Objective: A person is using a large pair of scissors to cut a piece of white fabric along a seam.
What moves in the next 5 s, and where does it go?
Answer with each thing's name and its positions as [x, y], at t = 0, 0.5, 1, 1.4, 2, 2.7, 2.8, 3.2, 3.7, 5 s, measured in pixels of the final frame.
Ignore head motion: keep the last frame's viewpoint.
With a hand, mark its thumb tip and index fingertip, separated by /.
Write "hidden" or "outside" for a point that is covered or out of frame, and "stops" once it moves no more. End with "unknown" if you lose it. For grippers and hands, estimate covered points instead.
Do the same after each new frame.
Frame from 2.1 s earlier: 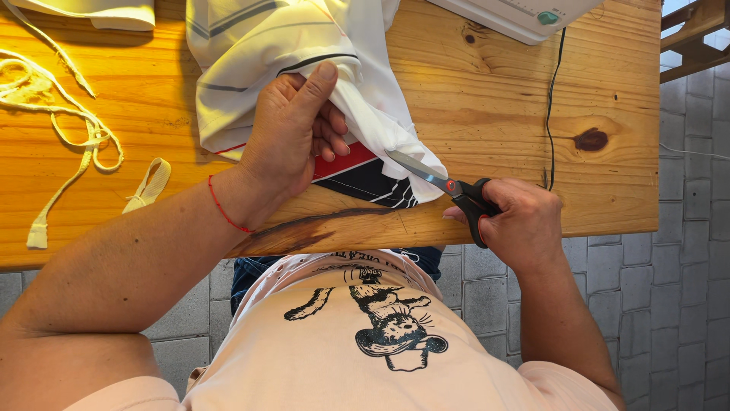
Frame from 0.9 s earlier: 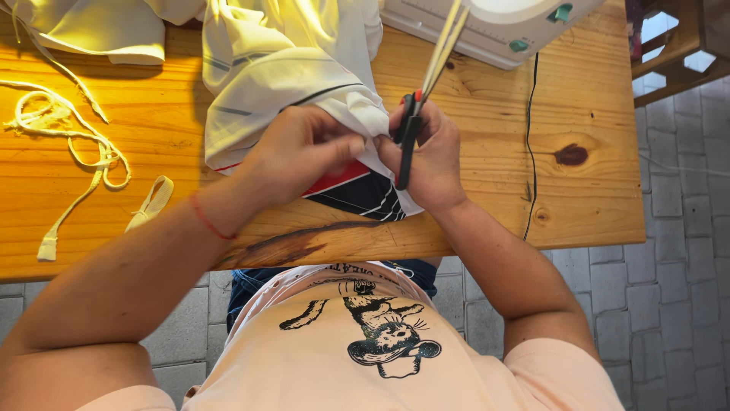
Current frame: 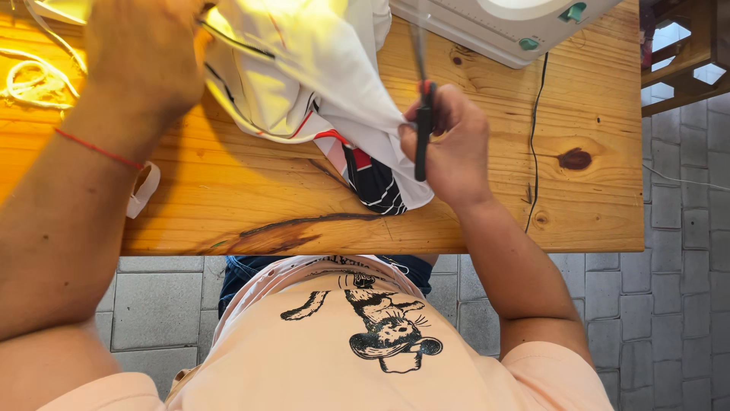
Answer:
black-handled scissors: [425, 89] [451, 94] [436, 114] [481, 138] [474, 197] [470, 191] [467, 189] [456, 191] [474, 194] [466, 195]
right hand: [408, 126]/[417, 115] [411, 129]/[427, 120] [398, 146]/[417, 130] [435, 180]/[475, 133] [467, 226]/[495, 222] [467, 219]/[494, 213] [463, 219]/[491, 212] [464, 212]/[493, 206] [479, 212]/[519, 209] [462, 231]/[489, 225]

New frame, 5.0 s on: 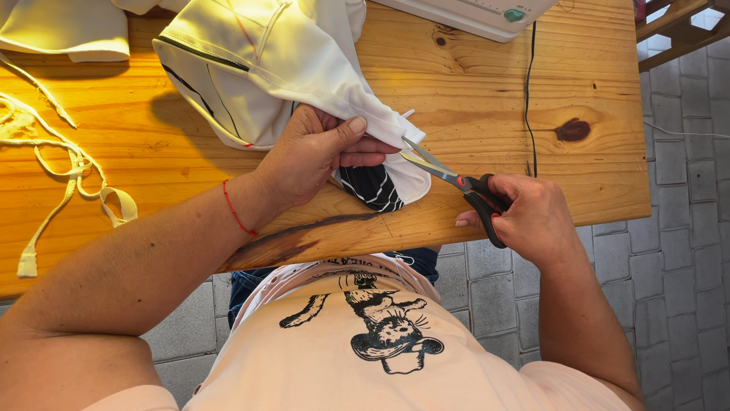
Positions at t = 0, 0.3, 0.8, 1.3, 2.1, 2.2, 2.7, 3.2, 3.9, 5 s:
black-handled scissors: [462, 182] [462, 183] [459, 185] [459, 177] [451, 170] [451, 170] [450, 168] [457, 172] [446, 172] [449, 175]
left hand: [369, 122]/[383, 111] [366, 121]/[377, 108] [369, 123]/[380, 112] [378, 139]/[381, 119] [381, 145]/[379, 120] [387, 145]/[385, 118] [388, 147]/[384, 123] [389, 161]/[389, 148] stops
right hand: [462, 218]/[489, 210] [462, 221]/[491, 214] [454, 224]/[483, 217] [460, 209]/[485, 199] [452, 198]/[477, 187] [452, 199]/[476, 187] [450, 190]/[477, 185] [455, 190]/[487, 191] [445, 199]/[475, 188] [449, 200]/[479, 193]

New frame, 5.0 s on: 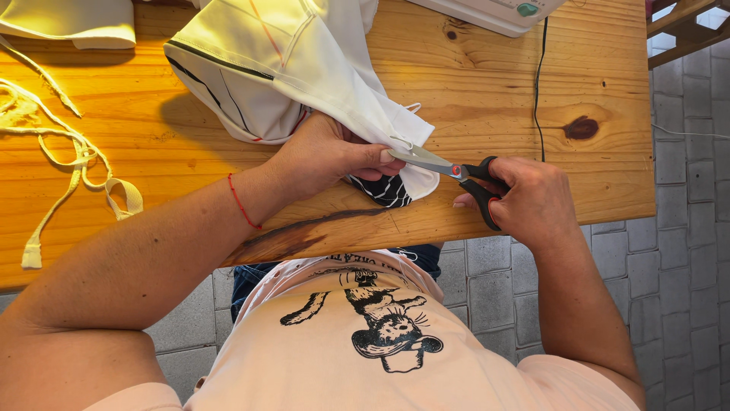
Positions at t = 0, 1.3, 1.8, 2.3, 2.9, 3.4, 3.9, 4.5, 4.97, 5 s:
black-handled scissors: [457, 171] [461, 171] [457, 162] [459, 164] [445, 158] [461, 161] [452, 149] [452, 148] [440, 145] [440, 145]
white garment with black and red trim: [300, 74] [307, 77] [310, 79] stops
left hand: [398, 161]/[400, 147] [393, 154]/[398, 145] [399, 155]/[404, 141] [400, 154]/[404, 140] [403, 155]/[404, 136] [378, 136]/[387, 142] [384, 151]/[395, 146] [386, 153]/[397, 143] stops
right hand: [457, 197]/[488, 189] [462, 195]/[493, 191] [458, 187]/[490, 179] [462, 183]/[494, 180] [446, 183]/[481, 175] [460, 181]/[494, 181] [451, 175]/[485, 162] [454, 171]/[488, 162] [443, 169]/[477, 154] [442, 169]/[477, 154]

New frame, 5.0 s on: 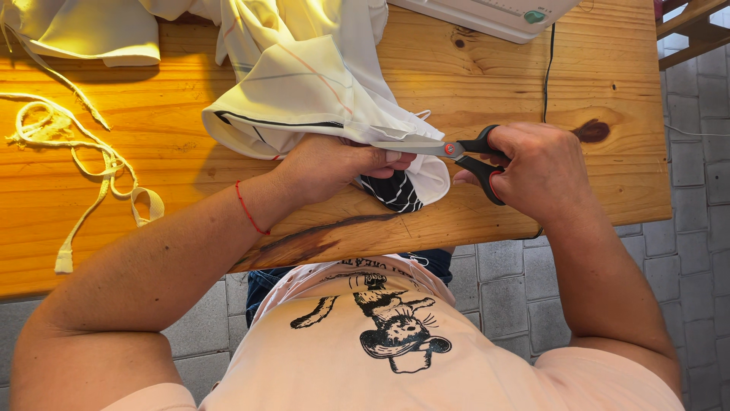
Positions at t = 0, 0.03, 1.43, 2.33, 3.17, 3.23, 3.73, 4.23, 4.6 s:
black-handled scissors: [451, 150] [451, 150] [455, 146] [455, 134] [446, 129] [445, 125] [430, 93] [417, 90] [437, 92]
white garment with black and red trim: [325, 94] [325, 93] [326, 93] [325, 87] [318, 84] [316, 81] [307, 58] [311, 58] [307, 50]
left hand: [403, 159]/[413, 146] [403, 159]/[413, 146] [389, 153]/[402, 151] [390, 146]/[401, 147] [386, 139]/[398, 144] [386, 135]/[391, 150] [375, 113]/[367, 112] [374, 109]/[370, 97] [358, 104]/[365, 96]
right hand: [454, 173]/[488, 157] [454, 173]/[487, 158] [456, 174]/[489, 155] [459, 158]/[489, 137] [450, 151]/[492, 134] [445, 149]/[493, 131] [433, 117]/[476, 93] [427, 113]/[457, 91] [442, 112]/[475, 95]

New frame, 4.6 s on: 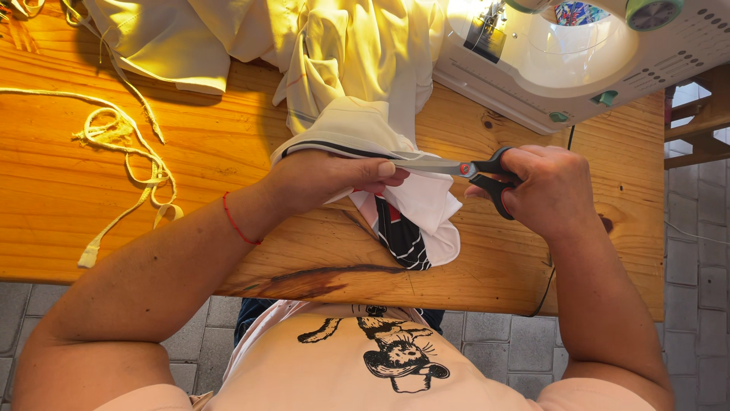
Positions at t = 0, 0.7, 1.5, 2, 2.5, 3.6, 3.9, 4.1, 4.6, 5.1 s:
black-handled scissors: [465, 169] [453, 172] [449, 174] [440, 171] [443, 174] [461, 177] stops
left hand: [398, 173]/[403, 164] [395, 172]/[407, 166] [398, 176]/[390, 184] [401, 175]/[396, 179] [402, 174]/[391, 182] [378, 165]/[394, 166] [392, 180]/[400, 170] [395, 183]/[402, 172] stops
right hand: [467, 188]/[499, 180] [453, 194]/[484, 181] [447, 203]/[492, 188] [439, 200]/[485, 186] [440, 201]/[488, 189] [460, 197]/[493, 195] stops

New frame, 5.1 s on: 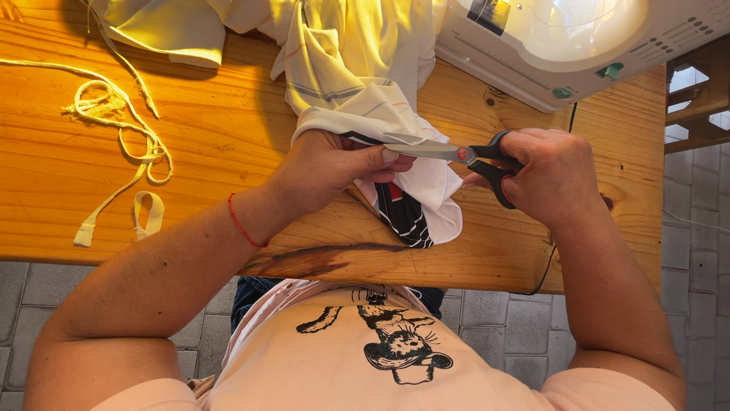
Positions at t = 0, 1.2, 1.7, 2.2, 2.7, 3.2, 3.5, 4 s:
black-handled scissors: [464, 154] [464, 158] [472, 166] [464, 164] [465, 167] [461, 167] [457, 166] [474, 171]
left hand: [402, 157]/[407, 144] [403, 165]/[411, 145] [396, 162]/[408, 156] [403, 165]/[413, 155] [405, 166]/[415, 152] [406, 167]/[418, 152] [407, 167]/[421, 144] [381, 151]/[400, 141]
right hand: [464, 176]/[499, 165] [460, 177]/[510, 172] [467, 188]/[514, 182] [460, 188]/[508, 178] [463, 192]/[503, 181] [457, 188]/[508, 181] [456, 186]/[509, 184] [473, 189]/[518, 188]

